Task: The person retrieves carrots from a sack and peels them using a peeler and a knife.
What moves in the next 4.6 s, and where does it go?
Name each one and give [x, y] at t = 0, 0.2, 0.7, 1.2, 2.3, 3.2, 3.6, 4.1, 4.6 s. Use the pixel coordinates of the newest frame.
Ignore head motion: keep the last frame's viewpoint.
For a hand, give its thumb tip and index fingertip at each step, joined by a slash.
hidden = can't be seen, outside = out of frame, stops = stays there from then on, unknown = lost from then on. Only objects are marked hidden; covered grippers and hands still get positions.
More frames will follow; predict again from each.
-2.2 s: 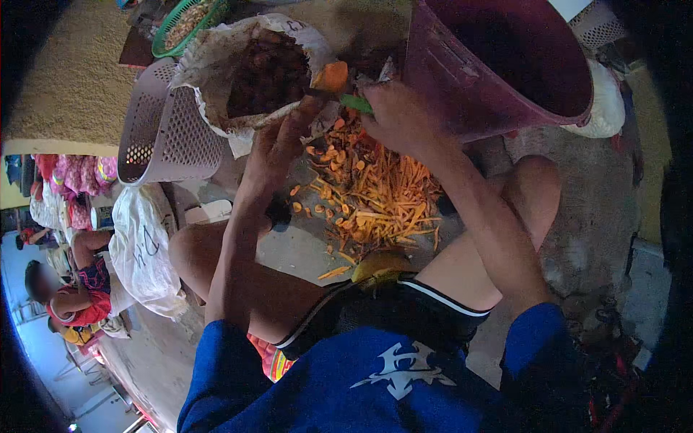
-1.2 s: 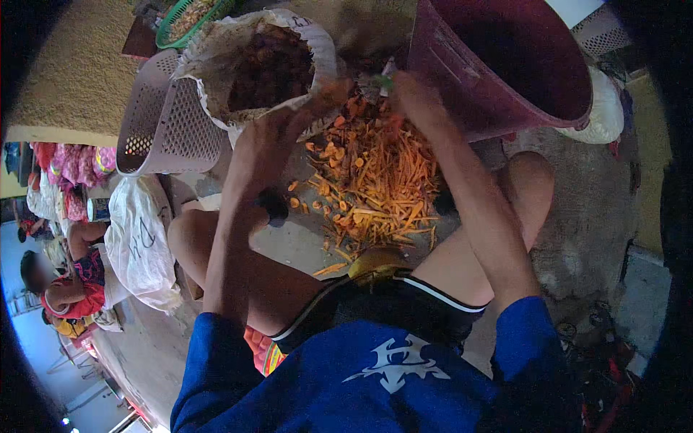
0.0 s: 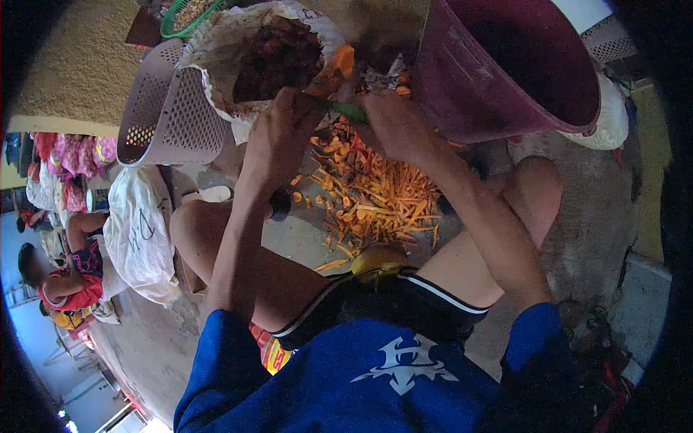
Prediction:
green-handled knife: [337, 107] [336, 108] [413, 69] [373, 75] [398, 70] [358, 82] [341, 102] [334, 107] [365, 86]
orange-red plastic peeler: [373, 139] [366, 150] [422, 110] [383, 114] [404, 109] [378, 130] [364, 141] [360, 145] [383, 127]
carrot with dark spots: [329, 76] [330, 76] [338, 90] [323, 89] [334, 91] [338, 54] [332, 74] [320, 77] [332, 92]
left hand: [317, 111]/[303, 102] [316, 110]/[301, 103] [320, 114]/[304, 114] [315, 111]/[297, 110] [317, 114]/[304, 107] [325, 96]/[305, 95] [319, 109]/[302, 112] [313, 111]/[298, 110] [317, 114]/[301, 117]
right hand: [363, 128]/[367, 113] [365, 121]/[371, 108] [415, 84]/[420, 82] [388, 94]/[389, 80] [406, 84]/[411, 82] [378, 101]/[374, 79] [362, 122]/[371, 107] [357, 122]/[365, 109] [382, 89]/[386, 89]

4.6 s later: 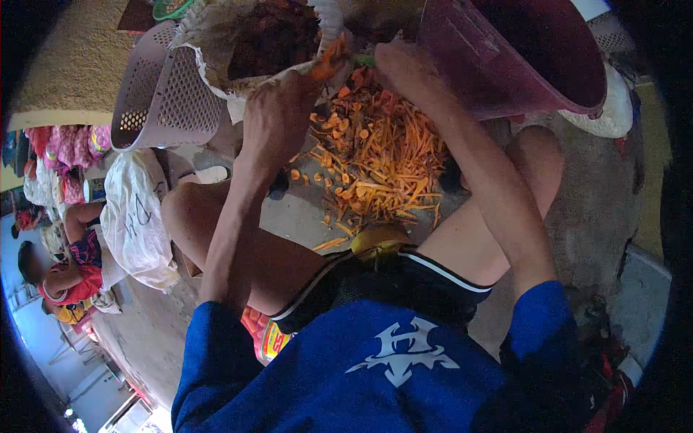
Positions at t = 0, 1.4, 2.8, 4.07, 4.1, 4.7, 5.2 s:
green-handled knife: [363, 60] [410, 44] [387, 35] [426, 4] [429, 0] [389, 36] [385, 47]
orange-red plastic peeler: [382, 101] [421, 87] [369, 72] [389, 30] [385, 28] [345, 68] [335, 71]
carrot with dark spots: [328, 63] [308, 54] [296, 27] [310, 61] [307, 66] [310, 76] [314, 72]
left hand: [313, 85]/[296, 90] [287, 88]/[274, 82] [296, 53]/[296, 47] [287, 48]/[314, 40] [287, 48]/[317, 41] [287, 44]/[319, 42] [292, 43]/[316, 44]
right hand: [381, 63]/[385, 63] [403, 53]/[414, 57] [377, 51]/[375, 39] [385, 35]/[391, 20] [382, 31]/[388, 15] [339, 66]/[346, 36] [341, 56]/[347, 27]

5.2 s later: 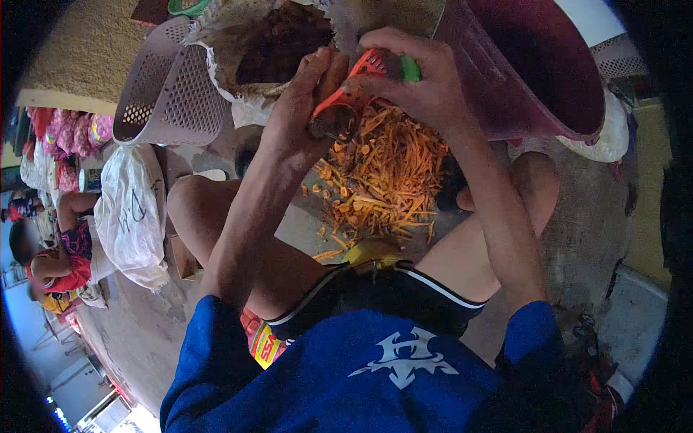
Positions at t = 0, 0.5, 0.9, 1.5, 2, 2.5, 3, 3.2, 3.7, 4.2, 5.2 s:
green-handled knife: [404, 68] [390, 67] [385, 76] [441, 28] [408, 84] [465, 20] [415, 42] [458, 24] [408, 76] [403, 72] [418, 60]
orange-red plastic peeler: [354, 87] [350, 85] [346, 89] [391, 33] [356, 84] [401, 23] [369, 49] [398, 30] [358, 81] [356, 84] [360, 80]
left hand: [314, 54]/[337, 58] [313, 54]/[335, 61] [320, 54]/[337, 58] [316, 51]/[336, 58] [317, 48]/[342, 54] [325, 56]/[345, 59] [320, 42]/[339, 45] [323, 49]/[340, 55] [324, 58]/[348, 61] [317, 44]/[346, 52] [326, 42]/[348, 46]
right hand: [361, 73]/[370, 45] [351, 87]/[362, 52] [354, 90]/[357, 49] [384, 37]/[395, 12] [368, 67]/[376, 37] [375, 69]/[385, 30] [374, 42]/[386, 11] [390, 37]/[406, 12] [372, 62]/[377, 36] [355, 92]/[360, 54] [357, 81]/[364, 46]

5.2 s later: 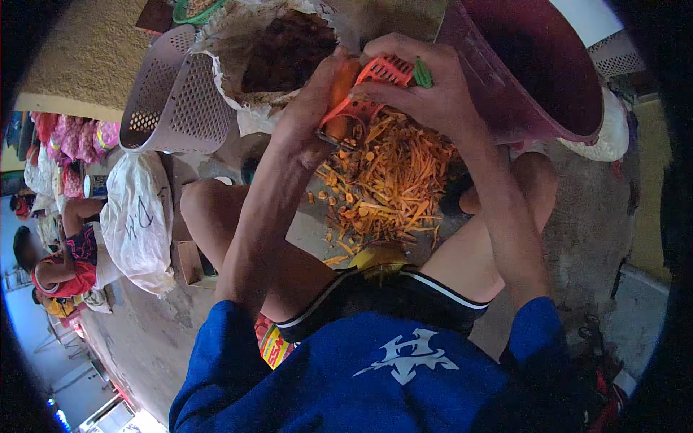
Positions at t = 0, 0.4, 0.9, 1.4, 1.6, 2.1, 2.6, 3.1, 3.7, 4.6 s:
green-handled knife: [420, 70] [430, 62] [466, 26] [408, 82] [460, 23] [414, 84] [449, 30] [391, 64] [407, 60] [428, 109]
orange-red plastic peeler: [366, 90] [382, 68] [412, 30] [360, 96] [408, 32] [366, 92] [419, 49] [395, 81] [410, 98] [438, 145]
carrot with dark spots: [341, 95] [342, 105] [336, 102] [332, 97] [334, 100] [334, 100] [360, 122] [339, 63] [340, 85] hidden
left hand: [332, 53]/[353, 57] [329, 57]/[353, 62] [329, 59]/[353, 68] [323, 59]/[349, 66] [325, 56]/[352, 66] [330, 59]/[356, 70] [351, 88]/[362, 99] [323, 54]/[337, 61] [339, 88]/[336, 79] [309, 33]/[312, 27]
right hand: [363, 91]/[369, 57] [377, 71]/[385, 39] [402, 35]/[417, 14] [373, 72]/[381, 45] [396, 40]/[410, 20] [380, 68]/[390, 38] [419, 42]/[436, 21] [386, 89]/[391, 65] [398, 89]/[400, 69] [442, 124]/[445, 108]

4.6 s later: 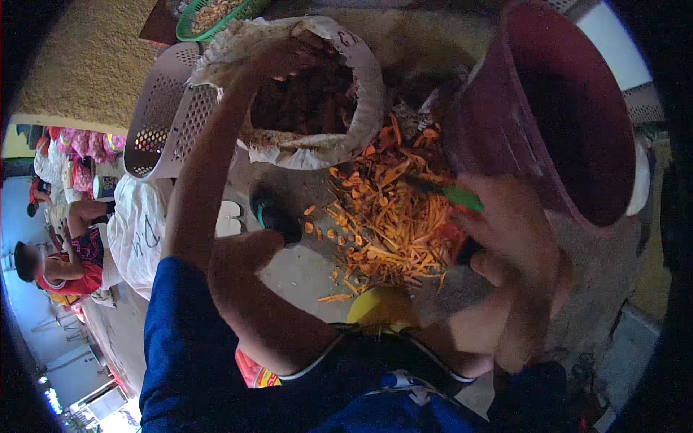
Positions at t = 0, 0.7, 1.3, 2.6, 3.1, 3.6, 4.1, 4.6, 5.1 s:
green-handled knife: [447, 193] [444, 215] [410, 154] [437, 152] [407, 148] [435, 142] [413, 152] [413, 163] [447, 138]
orange-red plastic peeler: [452, 238] [452, 251] [414, 191] [417, 201] [379, 193] [417, 181] [395, 192] [390, 200] [428, 182]
thick dirty carrot: hidden hidden [349, 141] [347, 148] [361, 157] [360, 170] [352, 130] [386, 156] [338, 186]
left hand: [314, 64]/[318, 54] [272, 39]/[267, 34] [373, 166]/[368, 144] [358, 172]/[343, 141] [372, 164]/[362, 150] [361, 197]/[354, 126] [340, 145]/[351, 122] [373, 189]/[360, 148] [322, 219]/[331, 151]
right hand: [460, 215]/[466, 190] [458, 230]/[467, 208] [429, 178]/[434, 145] [427, 181]/[436, 154] [411, 183]/[399, 138] [418, 156]/[432, 145] [414, 178]/[420, 144] [405, 180]/[400, 138] [443, 163]/[454, 146]

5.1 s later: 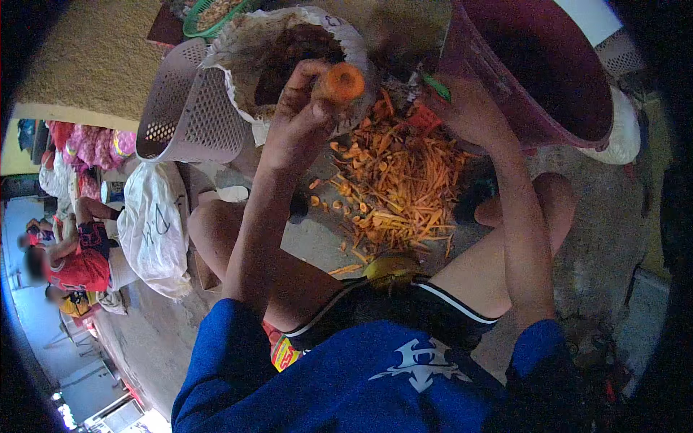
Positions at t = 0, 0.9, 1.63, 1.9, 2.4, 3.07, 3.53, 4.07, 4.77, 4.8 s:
green-handled knife: [429, 80] [427, 94] [434, 118] [424, 117] [420, 116] [427, 117] [403, 115] [414, 126] [422, 106] [424, 106]
orange-red plastic peeler: [420, 119] [419, 126] [423, 153] [431, 158] [430, 158] [434, 157] [414, 154] [429, 161] [429, 148] [430, 149]
thick dirty carrot: [339, 86] [326, 85] [421, 96] hidden hidden hidden hidden hidden hidden hidden
white woven sack of carrots: [289, 69] [289, 69] [289, 69] [289, 69] [294, 78] [307, 79] [261, 76] [303, 73] stops
left hand: [328, 100]/[333, 69] [319, 99]/[326, 67] [353, 61]/[343, 37] [347, 87]/[333, 75] [382, 147]/[356, 123] [290, 108]/[284, 102] [232, 99]/[225, 93] [287, 94]/[285, 99] [246, 75]/[272, 72] [250, 76]/[282, 74]
right hand: [429, 99]/[437, 88] [420, 106]/[429, 98] [424, 133]/[440, 118] [429, 139]/[444, 123] [433, 138]/[442, 118] [439, 133]/[447, 120] [421, 127]/[424, 108] [440, 141]/[450, 125] [434, 128]/[437, 106] [430, 127]/[434, 104]

